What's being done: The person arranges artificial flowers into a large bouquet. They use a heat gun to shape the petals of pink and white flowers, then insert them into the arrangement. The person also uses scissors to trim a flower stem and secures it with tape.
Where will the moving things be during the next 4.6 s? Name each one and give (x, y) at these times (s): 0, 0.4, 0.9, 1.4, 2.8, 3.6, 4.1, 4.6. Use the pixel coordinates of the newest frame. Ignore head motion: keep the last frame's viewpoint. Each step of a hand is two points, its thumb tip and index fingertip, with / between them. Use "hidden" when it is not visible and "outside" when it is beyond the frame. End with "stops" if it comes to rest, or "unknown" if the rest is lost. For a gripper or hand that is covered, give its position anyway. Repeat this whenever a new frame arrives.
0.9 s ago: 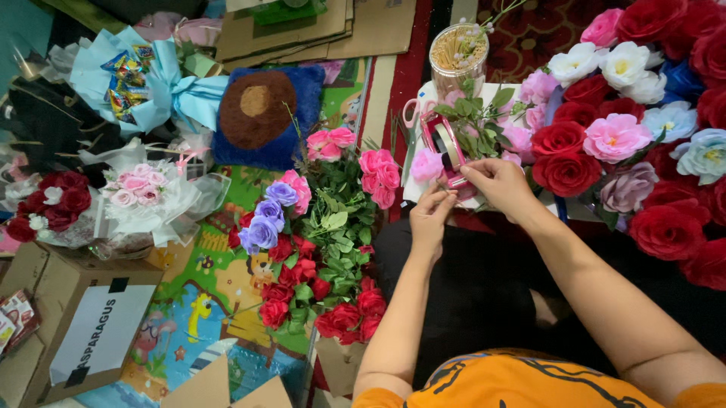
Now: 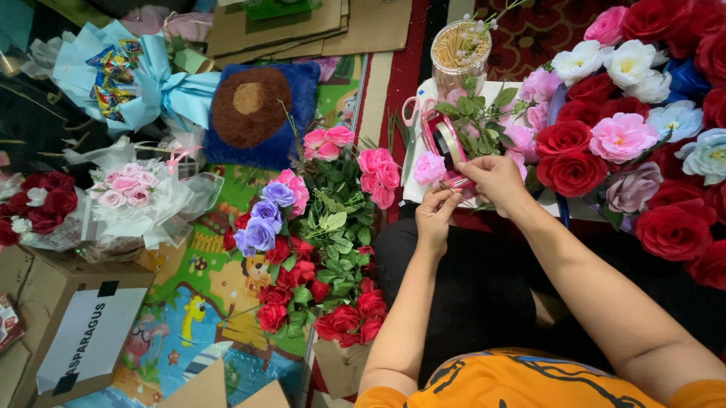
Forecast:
light pink artificial flower with stem: (430, 169) (432, 170) (434, 166) (431, 147) (494, 150) (428, 162) (431, 160) (436, 159)
left hand: (460, 195)/(458, 188) (461, 196)/(459, 191) (461, 195)/(459, 190) (451, 194)/(447, 189) (475, 207)/(459, 195) (476, 204)/(467, 188) (476, 201)/(475, 190) (481, 201)/(478, 190)
right hand: (461, 165)/(464, 172) (463, 168)/(469, 174) (470, 185)/(471, 185) (480, 193)/(478, 189) (476, 203)/(473, 197) (486, 214)/(481, 204) (489, 215)/(487, 206) (488, 211)/(490, 202)

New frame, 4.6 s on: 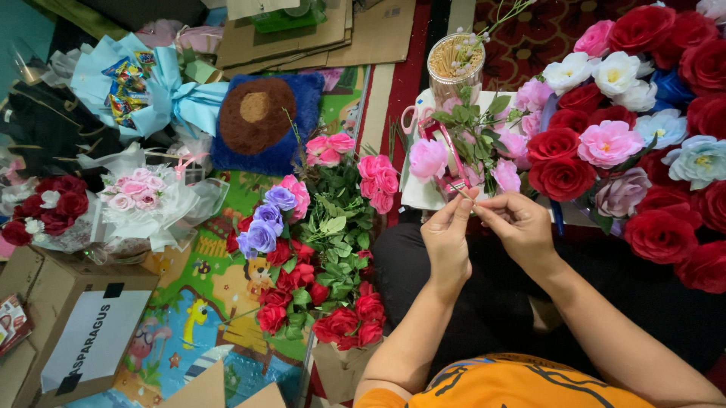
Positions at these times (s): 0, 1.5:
light pink artificial flower with stem: (429, 160) (455, 144)
left hand: (471, 199)/(468, 189) (489, 199)/(488, 198)
right hand: (479, 210)/(481, 201) (483, 221)/(482, 216)

